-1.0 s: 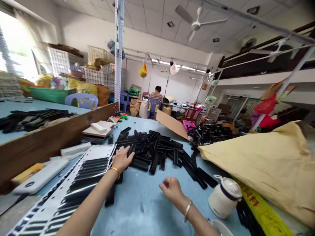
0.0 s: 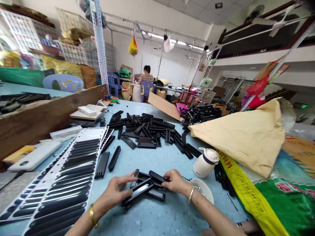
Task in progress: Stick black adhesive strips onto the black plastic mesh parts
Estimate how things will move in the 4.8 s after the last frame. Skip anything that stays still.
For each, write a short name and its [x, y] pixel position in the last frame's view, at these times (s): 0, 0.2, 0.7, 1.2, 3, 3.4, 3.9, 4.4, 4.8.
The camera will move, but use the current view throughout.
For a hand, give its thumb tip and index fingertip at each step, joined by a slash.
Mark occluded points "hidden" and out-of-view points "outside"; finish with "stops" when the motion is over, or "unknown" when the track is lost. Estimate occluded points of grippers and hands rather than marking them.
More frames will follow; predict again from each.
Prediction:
black plastic mesh part: [139, 186] [138, 187] [138, 187] [136, 187] [146, 195] stops
black plastic mesh part: [155, 194] [155, 194] [155, 194] [154, 195] [151, 212] stops
black plastic mesh part: [135, 178] [134, 179] [135, 180] [135, 172] [135, 172] [135, 172] [135, 172] [116, 184] [134, 227]
left hand: [130, 191]/[137, 180] [131, 177]/[131, 174] [133, 181]/[132, 185] [134, 199]/[136, 191] [140, 176]/[142, 178] [144, 180]/[141, 187] [136, 185]/[137, 186] [116, 193]/[116, 192] outside/[130, 234]
right hand: [163, 185]/[164, 184] [162, 180]/[162, 178] [160, 174]/[159, 172] [158, 203]/[159, 197] [172, 176]/[168, 177] [163, 182]/[163, 186] [169, 186]/[165, 178] [163, 185]/[159, 188] [159, 216]/[153, 194]

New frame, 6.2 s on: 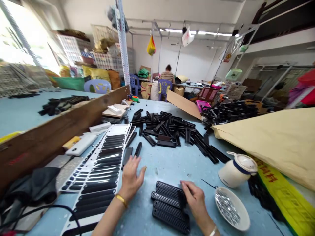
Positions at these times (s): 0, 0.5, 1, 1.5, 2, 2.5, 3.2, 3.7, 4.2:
black plastic mesh part: [170, 188] [170, 187] [165, 187] stops
black plastic mesh part: [170, 210] [170, 210] [163, 208] stops
black plastic mesh part: [171, 220] [167, 218] [163, 216] stops
wide black ribbed plastic part: [127, 156] [155, 146] stops
narrow black plastic part: [138, 150] [163, 155] [167, 153] stops
handful of small metal nuts: hidden hidden hidden hidden hidden hidden [222, 196] [228, 198] [231, 203]
left hand: [143, 168]/[142, 159] [159, 147]/[157, 140] [155, 184]/[157, 181] [151, 184]/[154, 178] [151, 186]/[155, 182] [152, 185]/[156, 183] [169, 192]/[169, 183] [156, 183]/[154, 173] [140, 192]/[143, 187]
right hand: [183, 183]/[179, 183] [193, 190]/[187, 185] [181, 185]/[173, 185] [186, 176]/[177, 177] [183, 176]/[173, 178] [184, 185]/[174, 185] [221, 198]/[225, 200] [228, 196]/[226, 198] [228, 203]/[228, 208]

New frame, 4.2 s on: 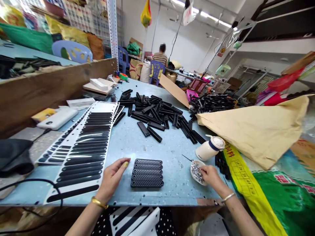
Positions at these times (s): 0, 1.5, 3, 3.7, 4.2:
handful of small metal nuts: [201, 171] [150, 169] stops
left hand: [128, 163]/[131, 160] [140, 164]/[146, 160] [128, 169]/[141, 162] [124, 171]/[137, 162] [126, 170]/[138, 162]
right hand: [199, 172]/[199, 175] [161, 161]/[157, 161] [168, 170]/[160, 164] [169, 170]/[160, 165] [166, 167]/[159, 166]

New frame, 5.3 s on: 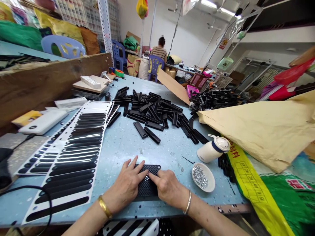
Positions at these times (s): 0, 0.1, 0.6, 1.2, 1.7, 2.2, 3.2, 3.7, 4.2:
left hand: [136, 179]/[149, 171] [134, 180]/[148, 171] [115, 184]/[133, 173] [115, 187]/[134, 173] [116, 187]/[132, 173] [116, 186]/[132, 173] [116, 187]/[133, 173] stops
right hand: [158, 183]/[148, 175] [158, 183]/[149, 174] [171, 183]/[160, 174] [164, 178]/[158, 174] [167, 183]/[158, 174] [164, 173]/[159, 172] [163, 175]/[159, 180] [163, 173]/[160, 178] [162, 172]/[159, 174]

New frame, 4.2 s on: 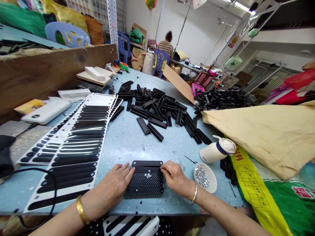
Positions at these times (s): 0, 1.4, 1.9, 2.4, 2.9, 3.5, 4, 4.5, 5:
left hand: [120, 182]/[135, 169] [119, 181]/[135, 170] [139, 178]/[147, 174] [138, 175]/[142, 178] [126, 183]/[141, 176] [121, 184]/[137, 175] [109, 191]/[132, 177] [113, 188]/[133, 176] [120, 191]/[135, 176]
right hand: [163, 169]/[160, 172] [171, 188]/[161, 172] [152, 172]/[150, 176] [152, 172]/[150, 174] [160, 177]/[155, 173] [171, 189]/[160, 177] [171, 189]/[160, 178] stops

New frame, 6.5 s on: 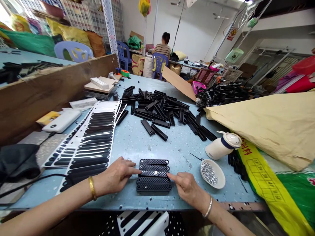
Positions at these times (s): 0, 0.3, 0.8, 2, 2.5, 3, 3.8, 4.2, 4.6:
left hand: [128, 174]/[142, 174] [126, 178]/[143, 174] [142, 169]/[140, 175] [141, 172]/[143, 176] [142, 170]/[140, 175] [143, 169]/[138, 173] [142, 172]/[138, 174] [142, 174]/[140, 175] [140, 170]/[139, 174]

